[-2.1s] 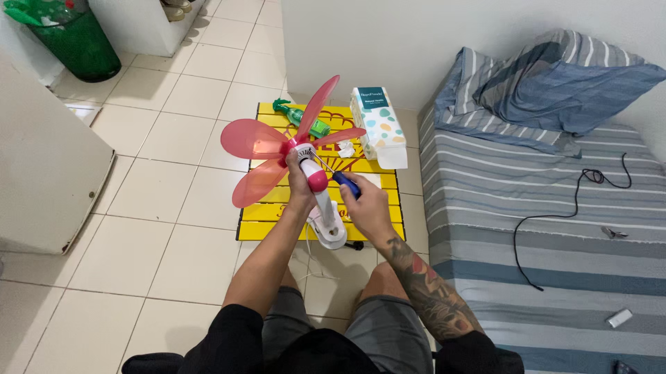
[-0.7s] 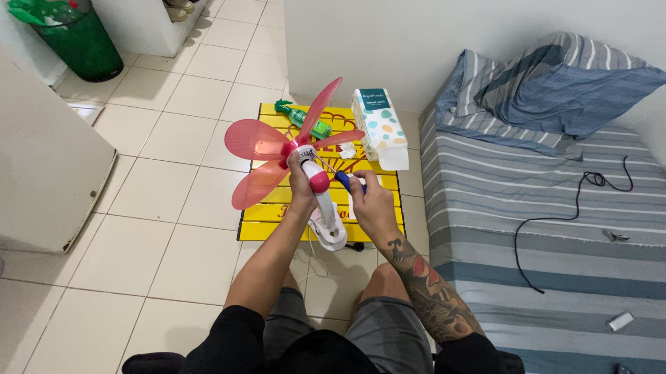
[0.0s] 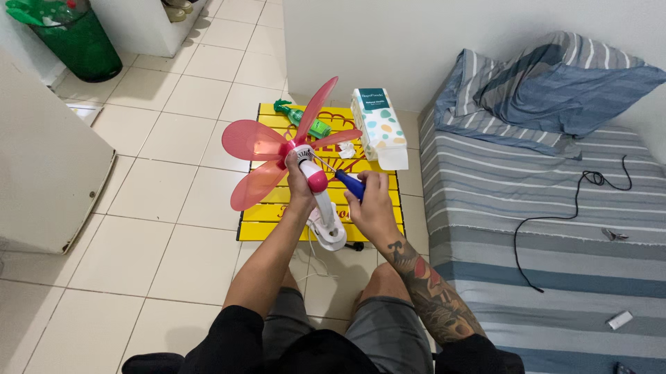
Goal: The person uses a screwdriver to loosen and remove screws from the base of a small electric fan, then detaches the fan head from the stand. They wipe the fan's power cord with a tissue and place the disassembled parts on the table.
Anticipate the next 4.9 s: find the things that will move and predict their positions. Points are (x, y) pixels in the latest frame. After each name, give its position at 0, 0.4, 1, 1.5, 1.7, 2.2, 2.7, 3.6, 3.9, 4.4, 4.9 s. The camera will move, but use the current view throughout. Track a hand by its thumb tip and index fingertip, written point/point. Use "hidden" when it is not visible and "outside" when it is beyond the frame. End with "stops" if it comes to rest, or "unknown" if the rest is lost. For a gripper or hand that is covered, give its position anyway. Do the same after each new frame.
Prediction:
left hand: (291, 153)/(306, 151) (290, 153)/(305, 151) (290, 152)/(307, 151) (288, 153)/(302, 150) (290, 152)/(305, 150) (289, 152)/(304, 151) (291, 153)/(305, 150) (288, 152)/(304, 150) (281, 152)/(305, 151) (270, 153)/(307, 163) (277, 148)/(312, 162)
right hand: (348, 192)/(363, 175) (350, 185)/(365, 171) (346, 186)/(366, 168) (346, 190)/(361, 172) (346, 185)/(364, 169) (345, 186)/(362, 170) (349, 182)/(363, 175) (350, 188)/(347, 195) (351, 194)/(358, 182) (354, 195)/(361, 182) (349, 196)/(355, 181)

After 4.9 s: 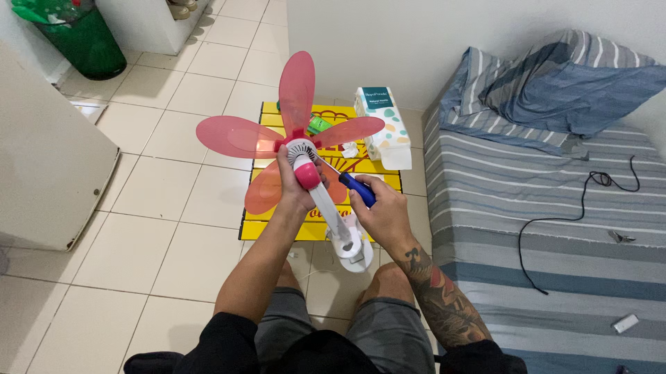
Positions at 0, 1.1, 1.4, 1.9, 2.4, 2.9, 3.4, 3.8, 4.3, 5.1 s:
left hand: (279, 145)/(315, 159) (286, 151)/(308, 150) (285, 153)/(303, 148) (287, 153)/(304, 149) (291, 152)/(305, 147) (293, 151)/(308, 146) (294, 152)/(309, 148) (296, 152)/(310, 149) (295, 152)/(310, 150) (296, 149)/(316, 147)
right hand: (351, 193)/(357, 178) (355, 191)/(350, 192) (346, 198)/(352, 186) (349, 191)/(351, 184) (346, 199)/(356, 190) (357, 188)/(352, 196) (346, 194)/(350, 187) (349, 190)/(341, 197) (352, 190)/(343, 198) (350, 189)/(342, 193)

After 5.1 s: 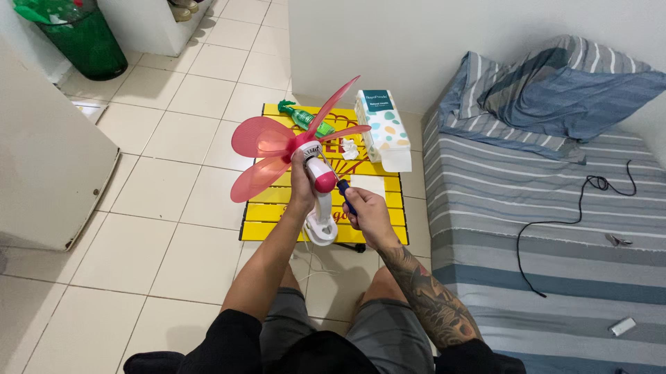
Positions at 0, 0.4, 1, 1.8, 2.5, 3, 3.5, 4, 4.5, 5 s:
small white clip fan with pink blades: (312, 157) (312, 156) (311, 158) (308, 161) (309, 167) (319, 169) (319, 169) (302, 168) stops
blue-handled screwdriver: (342, 186) (342, 184) (338, 188) (344, 188) (346, 173) (343, 169) (339, 165) (341, 183) (346, 189) (340, 191)
left hand: (296, 150)/(316, 149) (298, 148)/(316, 150) (296, 149)/(313, 151) (294, 150)/(310, 153) (292, 157)/(316, 158) (303, 158)/(329, 161) (301, 158)/(322, 152) (284, 159)/(310, 158) (279, 159)/(312, 164) (282, 155)/(311, 159)
right hand: (350, 191)/(342, 195) (347, 191)/(344, 190) (348, 190)/(335, 197) (348, 202)/(352, 187) (346, 188)/(348, 172) (346, 179)/(343, 168) (339, 175)/(336, 164) (346, 195)/(351, 180) (350, 199)/(354, 186) (353, 194)/(349, 196)

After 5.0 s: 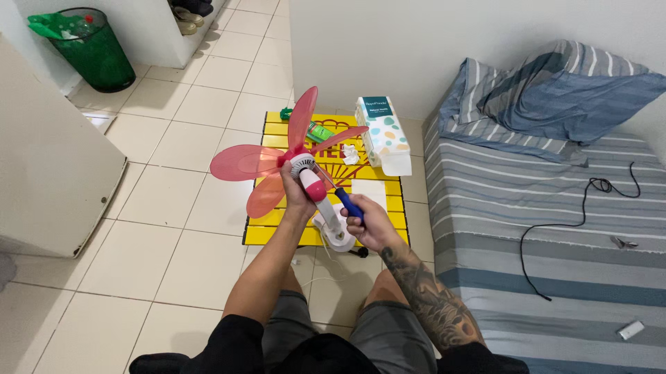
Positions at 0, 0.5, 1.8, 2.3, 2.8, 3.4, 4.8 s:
right hand: (354, 197)/(350, 199) (346, 206)/(343, 193) (348, 216)/(338, 198) (338, 205)/(345, 185) (344, 200)/(338, 190) (353, 195)/(346, 194) (356, 191)/(348, 185)

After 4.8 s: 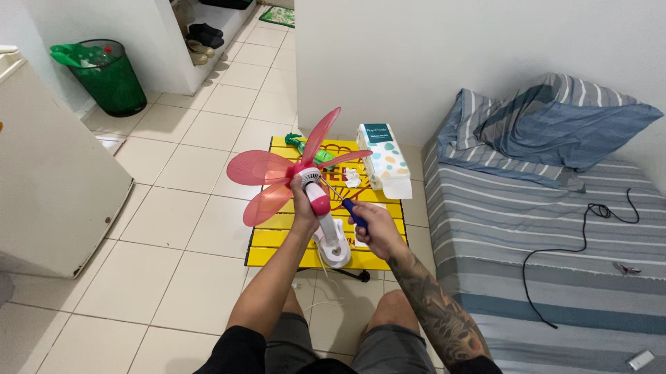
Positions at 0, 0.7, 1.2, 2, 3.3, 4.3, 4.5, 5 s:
blue-handled screwdriver: (348, 205) (343, 208) (343, 210) (342, 212) (343, 206) (330, 210) stops
right hand: (357, 209)/(349, 203) (345, 217)/(347, 207) (344, 218)/(347, 211) (341, 221)/(345, 220) (344, 219)/(351, 206) (330, 229)/(335, 205) stops

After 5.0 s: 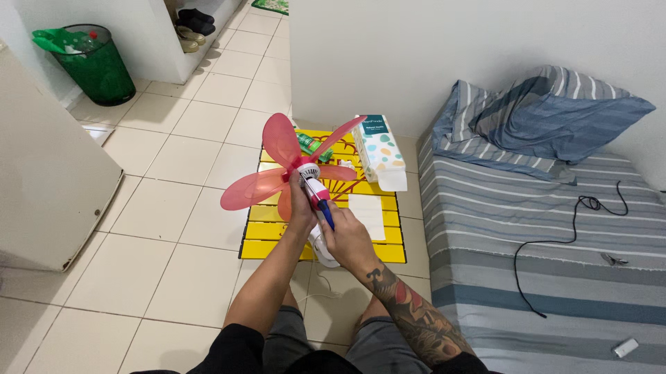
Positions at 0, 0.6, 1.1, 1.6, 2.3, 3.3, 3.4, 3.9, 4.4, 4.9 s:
blue-handled screwdriver: (324, 206) (324, 206) (346, 197) (340, 203) (341, 201) (342, 201) (343, 201) (340, 199) (339, 202) (340, 195)
right hand: (322, 224)/(329, 202) (322, 226)/(330, 202) (347, 212)/(352, 193) (341, 215)/(345, 200) (346, 210)/(342, 202) (346, 211)/(346, 201) (345, 214)/(347, 196) (348, 208)/(345, 199) (344, 211)/(343, 201) (348, 212)/(340, 194)

